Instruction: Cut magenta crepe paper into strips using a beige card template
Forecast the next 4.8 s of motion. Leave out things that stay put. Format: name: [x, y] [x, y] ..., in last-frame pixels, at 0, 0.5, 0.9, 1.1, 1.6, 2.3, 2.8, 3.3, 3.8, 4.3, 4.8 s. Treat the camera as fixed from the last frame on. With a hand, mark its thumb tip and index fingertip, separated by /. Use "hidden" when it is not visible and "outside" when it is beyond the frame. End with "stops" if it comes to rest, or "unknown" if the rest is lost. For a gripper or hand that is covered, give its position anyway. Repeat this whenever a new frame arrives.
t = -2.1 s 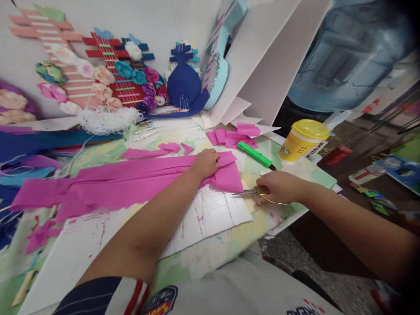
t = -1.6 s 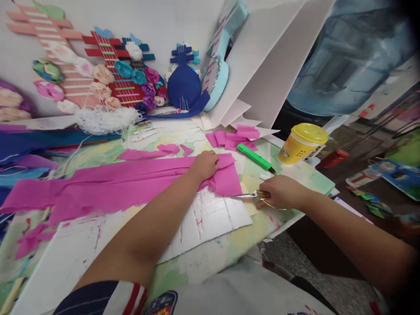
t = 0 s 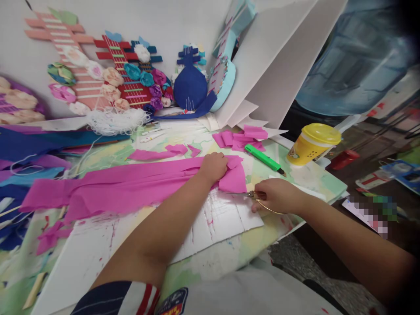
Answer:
gold-handled scissors: [253, 195] [257, 195] [257, 196] [255, 194] [246, 198] [285, 168] [265, 125] [263, 110] [195, 160] [185, 156] [193, 146]
large magenta crepe paper sheet: [131, 186] [134, 183] [134, 186] [133, 186] [129, 188] [182, 191] [182, 191] [182, 191] [182, 191] [138, 193] [140, 182]
small magenta crepe paper piece: [233, 176] [234, 176] [235, 177] [237, 176] [235, 177] [235, 149] [238, 143] [245, 133] [242, 137] stops
beige card template: hidden hidden hidden hidden hidden hidden [136, 258] [145, 239] [86, 265] [92, 281] outside
left hand: [224, 165]/[224, 165] [225, 165]/[225, 165] [225, 165]/[224, 166] [224, 166]/[224, 166] [224, 166]/[224, 166] [232, 146]/[234, 147] [216, 144]/[210, 149] [148, 281]/[146, 243] [101, 292]/[86, 274] [100, 280]/[88, 246] [161, 169]/[161, 166]
right hand: [253, 206]/[264, 202] [261, 201]/[268, 201] [257, 206]/[268, 200] [253, 209]/[265, 199] [244, 211]/[257, 202] [272, 175]/[273, 176] [247, 135]/[249, 135] [254, 111]/[259, 118] [194, 172]/[200, 166] [189, 161]/[189, 160] [196, 152]/[198, 152]

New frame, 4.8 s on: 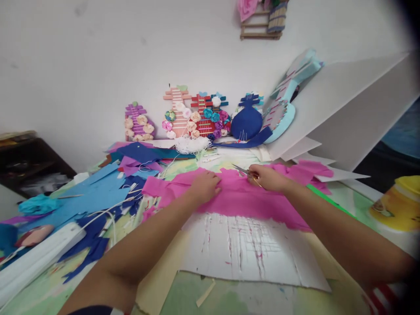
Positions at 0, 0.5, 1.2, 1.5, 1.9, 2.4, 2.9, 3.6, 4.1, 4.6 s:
gold-handled scissors: [249, 174] [244, 181] [249, 169] [254, 157] [245, 162] [258, 205] [261, 209] [268, 178] [264, 144] [268, 137]
large magenta crepe paper sheet: [231, 196] [235, 191] [245, 191] [246, 188] [238, 198] [239, 197] [242, 216] [242, 201] [245, 176] [250, 172]
beige card template: [163, 276] [163, 276] [163, 276] [163, 276] [163, 276] [163, 276] [163, 276] [186, 262] [143, 251] [130, 261]
scored white foam board: [240, 243] [240, 243] [240, 243] [240, 243] [240, 243] [240, 243] [240, 243] [240, 243] [240, 243] [263, 237]
left hand: [220, 187]/[219, 185] [223, 189]/[222, 185] [236, 224]/[235, 200] [240, 240]/[236, 210] [225, 229]/[222, 223] [216, 202]/[213, 208] [227, 217]/[223, 209] [187, 296]/[185, 254] [151, 267]/[146, 240] [207, 246]/[211, 215]
right hand: [251, 180]/[253, 180] [244, 184]/[246, 184] [249, 175]/[251, 176] [253, 164]/[255, 164] [247, 166]/[248, 166] [259, 212]/[265, 207] [263, 218]/[268, 212] [276, 186]/[279, 185] [269, 154]/[274, 152] [276, 148]/[280, 147]

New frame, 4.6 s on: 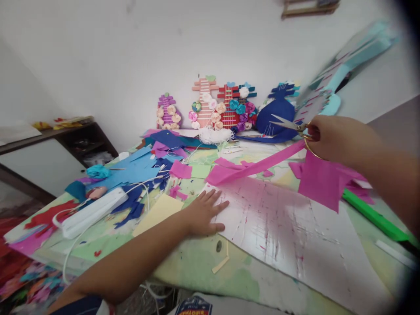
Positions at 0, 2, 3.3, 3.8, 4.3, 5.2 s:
gold-handled scissors: [302, 129] hidden outside outside outside outside
large magenta crepe paper sheet: [279, 159] [289, 194] [260, 288] outside outside outside
scored white foam board: [282, 227] [276, 234] [279, 229] stops
left hand: [223, 228]/[229, 201] [223, 186]/[221, 180] [214, 209]/[224, 207] outside/[268, 294] outside outside

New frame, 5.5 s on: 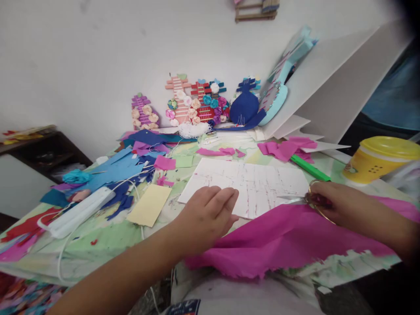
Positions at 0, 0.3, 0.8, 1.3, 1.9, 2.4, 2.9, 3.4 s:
gold-handled scissors: [307, 199] [301, 164] [300, 139] [265, 165] [250, 194] [249, 197] [231, 189] [231, 173]
large magenta crepe paper sheet: [289, 238] [282, 207] [280, 181] [255, 195] [245, 211] [239, 214] [241, 215] [242, 205]
left hand: [236, 218]/[240, 197] [238, 190]/[229, 171] [258, 182]/[259, 182] [216, 173]/[215, 172] [223, 194]/[219, 198] [226, 223]/[229, 205] [226, 227]/[227, 202] [226, 227]/[229, 202]
right hand: [313, 204]/[320, 208] [303, 173]/[307, 174] [298, 146]/[302, 150] [267, 172]/[274, 172] [257, 199]/[259, 200] [256, 199]/[256, 199] [238, 195]/[239, 193] [235, 176]/[236, 176]

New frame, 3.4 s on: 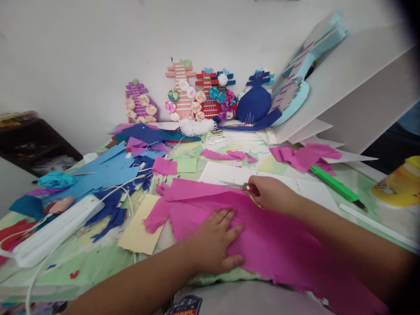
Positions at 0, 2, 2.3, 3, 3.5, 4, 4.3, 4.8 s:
gold-handled scissors: [246, 187] [293, 209] [293, 208] [287, 216] [268, 206] [274, 200] [236, 189] [215, 192]
large magenta crepe paper sheet: [262, 232] [271, 210] [272, 213] [279, 206] [273, 204] [273, 210] [264, 215] [247, 211]
left hand: [244, 264]/[245, 225] [227, 186]/[228, 190] [222, 178]/[219, 176] [213, 200]/[207, 182] [209, 225]/[203, 203] [210, 234]/[205, 216] [195, 209]/[191, 213] [190, 206]/[187, 212]
right hand: [252, 192]/[253, 192] [297, 220]/[296, 211] [301, 223]/[294, 209] [288, 231]/[286, 215] [266, 219]/[268, 205] [273, 213]/[283, 214] [239, 198]/[249, 194] [221, 196]/[226, 193]

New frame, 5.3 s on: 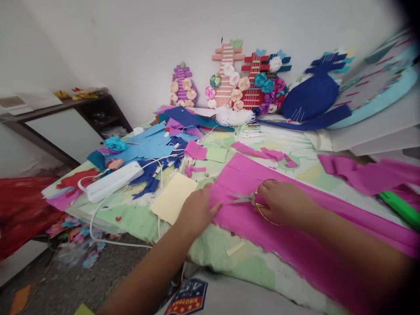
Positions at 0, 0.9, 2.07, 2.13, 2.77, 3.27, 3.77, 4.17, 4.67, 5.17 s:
gold-handled scissors: [253, 199] [243, 199] [246, 203] [247, 203] [253, 216] [258, 228] [248, 212] [242, 199] [240, 197] [239, 198]
large magenta crepe paper sheet: [289, 223] [296, 221] [298, 212] [298, 211] [303, 224] [306, 229] [303, 222] [296, 215] [284, 208] [273, 206]
left hand: [219, 203]/[211, 185] [210, 191]/[216, 187] [218, 200]/[221, 199] [219, 202]/[222, 200] [227, 227]/[233, 218] [223, 222]/[229, 219] [205, 192]/[214, 194] [214, 204]/[222, 212] [209, 207]/[216, 213] [204, 205]/[212, 212]
right hand: [261, 204]/[263, 202] [249, 206]/[254, 205] [252, 212]/[255, 218] [254, 215]/[256, 220] unknown

